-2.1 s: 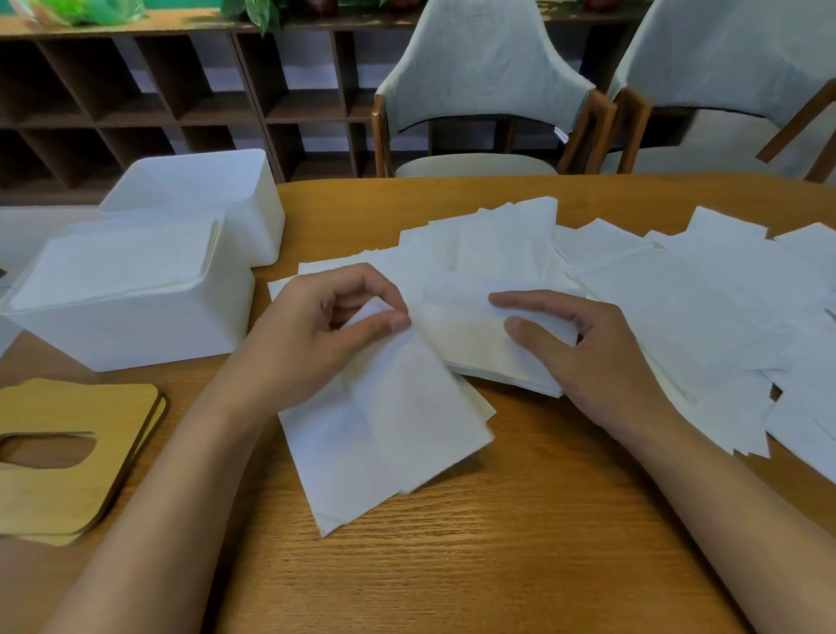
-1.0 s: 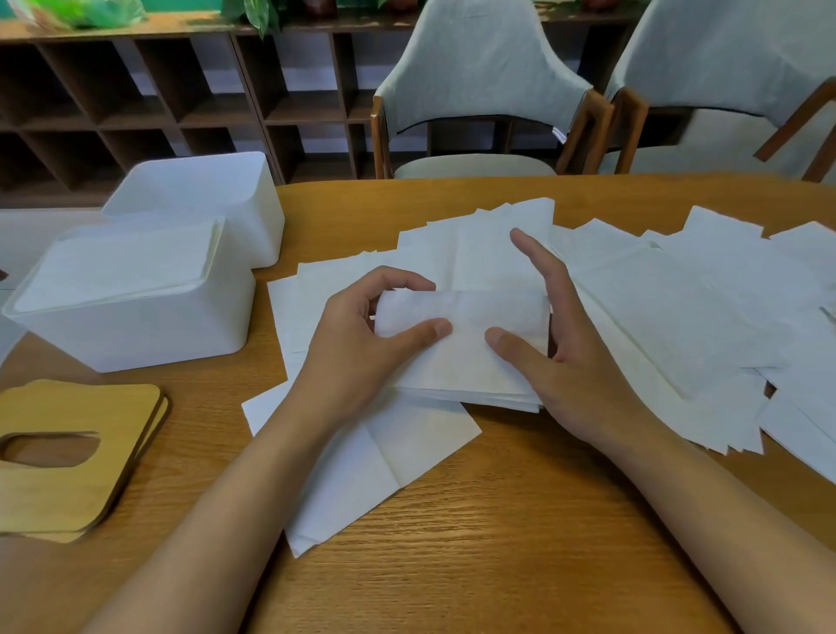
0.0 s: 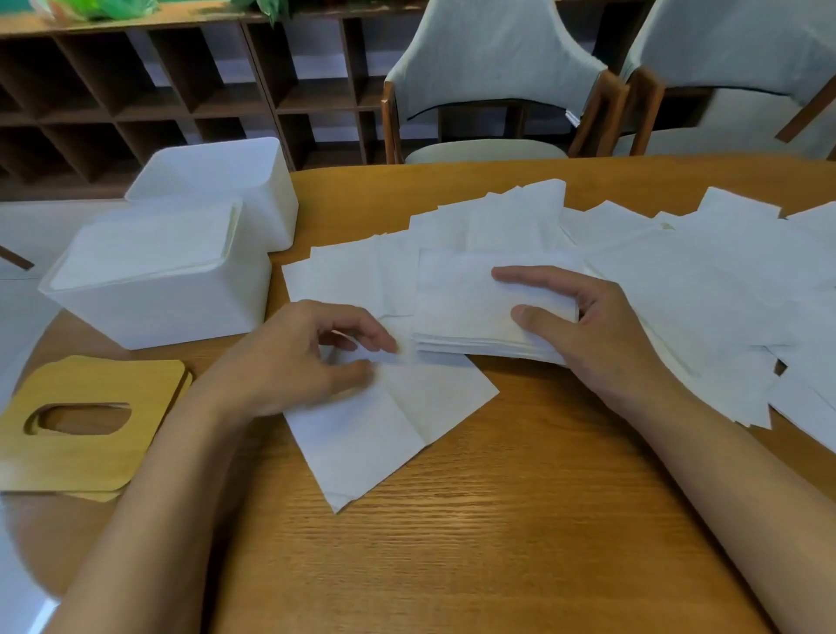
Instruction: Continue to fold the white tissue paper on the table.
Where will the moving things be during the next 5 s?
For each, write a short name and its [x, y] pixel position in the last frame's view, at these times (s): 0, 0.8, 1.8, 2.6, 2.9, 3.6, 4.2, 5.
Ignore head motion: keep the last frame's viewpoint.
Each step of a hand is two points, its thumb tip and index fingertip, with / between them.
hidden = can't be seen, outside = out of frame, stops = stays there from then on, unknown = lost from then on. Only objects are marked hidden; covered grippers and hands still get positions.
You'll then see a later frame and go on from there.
stack of folded white tissues: [490, 307] [515, 298] [485, 326] [521, 284] [526, 283] [525, 286] [527, 283] [529, 302]
white tissue sheet: [385, 412] [496, 380] [499, 303] [526, 263] [526, 263] [522, 268] [524, 265] hidden
white tissue sheet: [359, 275] [359, 275] [359, 275] [359, 275] [359, 275] [370, 263] [381, 258] [471, 294]
left hand: [369, 369]/[395, 350] [445, 322]/[449, 317] [463, 273]/[458, 247] [434, 283]/[422, 238] [422, 302]/[400, 261] [366, 281]/[363, 299] [375, 272]/[373, 287] [443, 323]/[446, 317]
right hand: [516, 301]/[499, 269] [552, 269]/[498, 287] [504, 303]/[536, 216] [549, 281]/[534, 256] [553, 280]/[541, 254] [551, 280]/[537, 256] [552, 280]/[537, 255] [528, 280]/[505, 277]

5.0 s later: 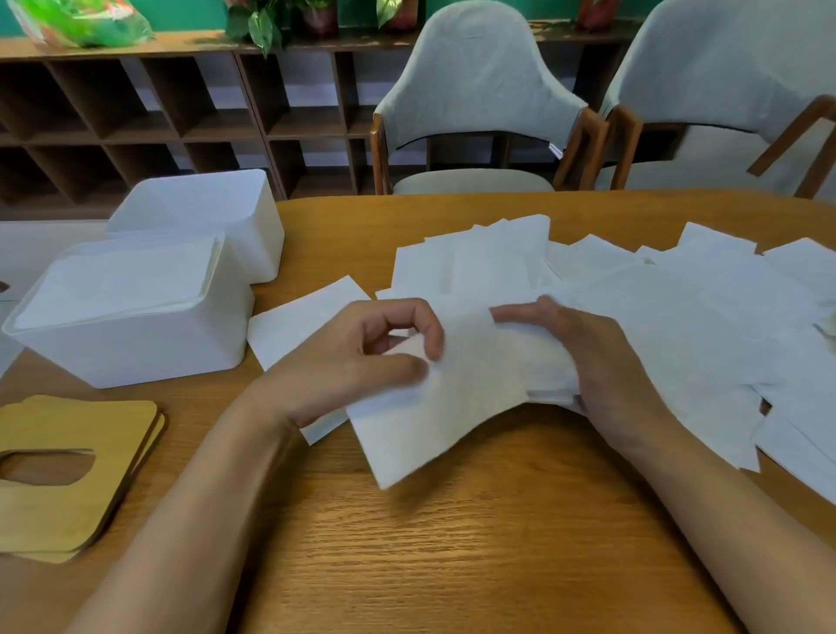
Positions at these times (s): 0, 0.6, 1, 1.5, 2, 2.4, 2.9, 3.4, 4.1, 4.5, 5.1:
stack of folded white tissues: [516, 342] [480, 356] [463, 375] [456, 395] [467, 378] [476, 355] [484, 326] [486, 338] [484, 331] [500, 322] [487, 338]
white tissue sheet: [451, 390] [444, 365] [441, 370] [447, 364] [462, 356] [476, 340] hidden hidden hidden hidden hidden
white tissue sheet: [307, 333] [307, 333] [307, 333] [307, 333] [307, 333] [307, 333] [307, 333] [307, 333] [307, 333] [352, 397] [398, 412]
left hand: [429, 366]/[432, 359] [422, 340]/[446, 336] [440, 347]/[459, 341] [452, 335]/[454, 311] [440, 309]/[445, 314] [448, 298]/[425, 280] [481, 339]/[447, 253] [450, 309]/[451, 288] [419, 323]/[417, 251] [398, 366]/[389, 328] [424, 367]/[431, 359]
right hand: [515, 320]/[492, 317] [483, 349]/[490, 286] [464, 366]/[485, 275] [467, 370]/[482, 288] [490, 354]/[500, 279] [500, 341]/[527, 256] [482, 343]/[538, 246] [483, 354]/[531, 256] [507, 333]/[492, 312] [521, 323]/[512, 292] [502, 321]/[485, 303]

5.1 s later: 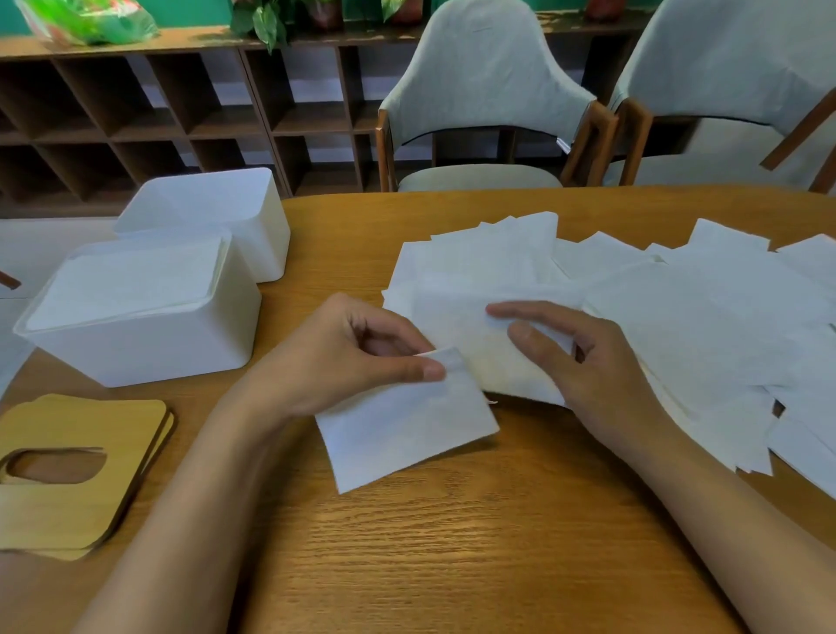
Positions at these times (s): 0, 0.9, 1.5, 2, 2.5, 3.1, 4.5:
stack of folded white tissues: [494, 340] [473, 373] [484, 349] [570, 327] [757, 292] [747, 290] [703, 325]
white tissue sheet: [405, 418] [447, 407] [485, 351] [616, 337] outside outside hidden
white tissue sheet: hidden hidden hidden hidden [624, 369] [662, 381] [684, 327]
left hand: [430, 369]/[437, 360] [474, 364]/[473, 320] [444, 318]/[445, 298] [499, 280]/[497, 249] [644, 374]/[654, 328] [688, 387]/[675, 358] [647, 288]/[631, 266]
right hand: [509, 323]/[492, 304] [459, 379]/[476, 281] [509, 339]/[532, 241] [601, 323]/[586, 292] [796, 300]/[787, 264] [784, 293]/[775, 262] [737, 327]/[717, 315]

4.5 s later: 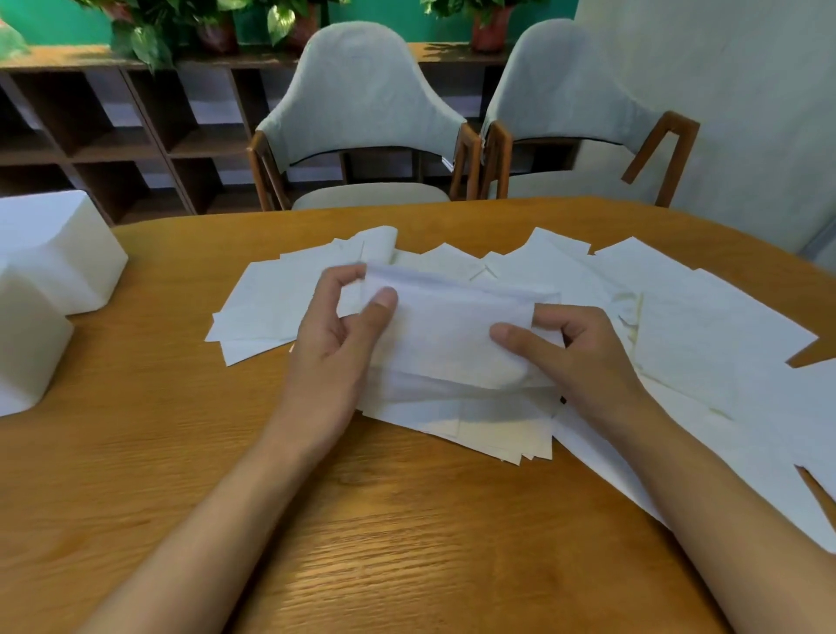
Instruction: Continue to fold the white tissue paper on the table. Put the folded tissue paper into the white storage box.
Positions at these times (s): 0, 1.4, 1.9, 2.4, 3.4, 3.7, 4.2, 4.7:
stack of folded white tissues: [477, 327] [462, 356] [444, 359] [440, 349] [103, 289] outside outside outside
white tissue sheet: [447, 329] [449, 358] [441, 354] [440, 344] hidden hidden hidden hidden
left hand: [395, 296]/[392, 275] [423, 326]/[413, 319] [421, 325]/[402, 293] [404, 309]/[380, 250] [11, 289]/[33, 224] outside outside outside
right hand: [501, 326]/[489, 316] [507, 304]/[479, 254] [474, 329]/[495, 244] [473, 337]/[488, 253] [139, 290]/[154, 237] outside outside/[9, 166] [9, 222]/[40, 188]

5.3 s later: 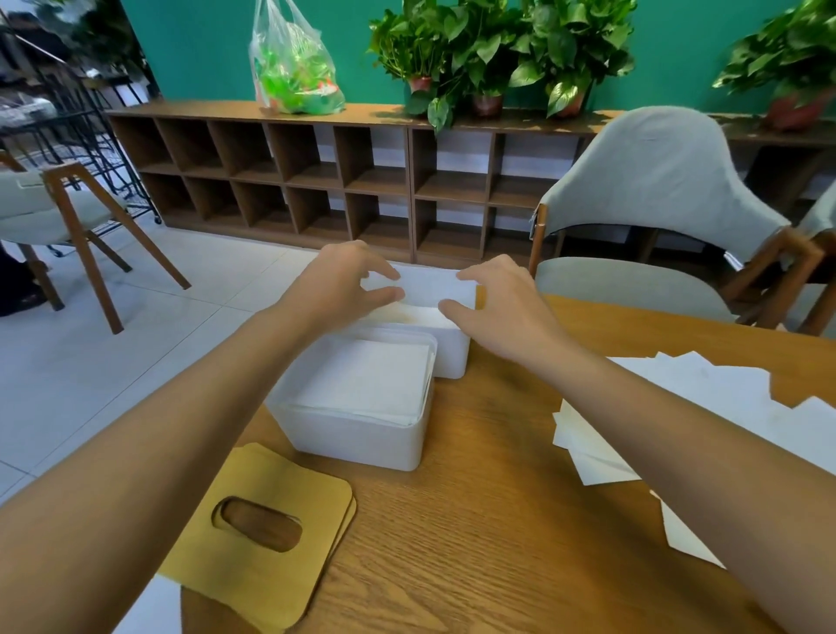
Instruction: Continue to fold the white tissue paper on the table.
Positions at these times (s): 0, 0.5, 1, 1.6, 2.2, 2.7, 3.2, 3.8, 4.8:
white tissue sheet: hidden hidden [736, 455] [721, 479] [773, 479] outside outside outside outside
left hand: [404, 289]/[399, 272] [629, 368]/[595, 288] [772, 487]/[716, 409] [700, 483]/[699, 451] [719, 462]/[739, 459] [819, 542]/[819, 481] [812, 510]/[812, 496] outside/[790, 447] outside
right hand: [438, 297]/[456, 268] [643, 385]/[663, 299] [779, 514]/[790, 436] [776, 547]/[776, 474] outside outside outside outside outside

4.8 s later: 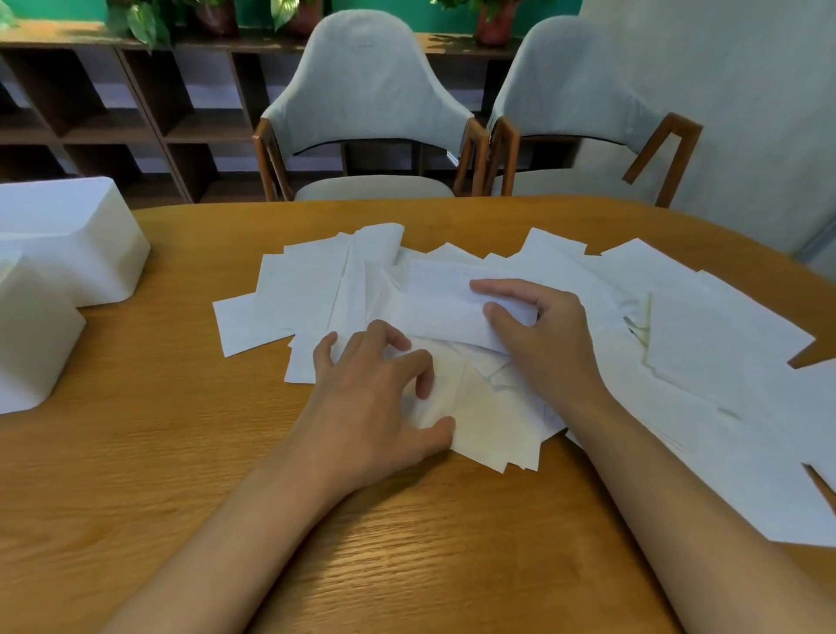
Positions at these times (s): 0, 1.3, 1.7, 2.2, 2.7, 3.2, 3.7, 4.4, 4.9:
white tissue sheet: [464, 303] [474, 291] [433, 279] [456, 292] [459, 297] [453, 300] [467, 293] [460, 257] [458, 255]
white tissue sheet: [438, 386] [447, 394] [405, 338] [424, 353] [439, 353] [436, 357] [426, 348] [435, 320] [427, 324]
white tissue sheet: hidden [343, 425] [364, 415] [428, 408] [428, 408] [428, 408] [428, 408] [438, 378] [437, 456]
left hand: [456, 414]/[424, 390] [380, 352]/[374, 357] [344, 314]/[360, 307] [358, 360]/[401, 303] [434, 394]/[428, 335] [449, 394]/[429, 343] [403, 327]/[396, 341] [382, 330]/[389, 289] [355, 299]/[383, 297]
right hand: [492, 300]/[475, 280] [501, 293]/[486, 273] [473, 305]/[450, 290] [460, 309]/[464, 298] [456, 309]/[463, 305] [451, 309]/[462, 314] [490, 307]/[473, 286] [485, 288]/[481, 270] [499, 282]/[476, 269]

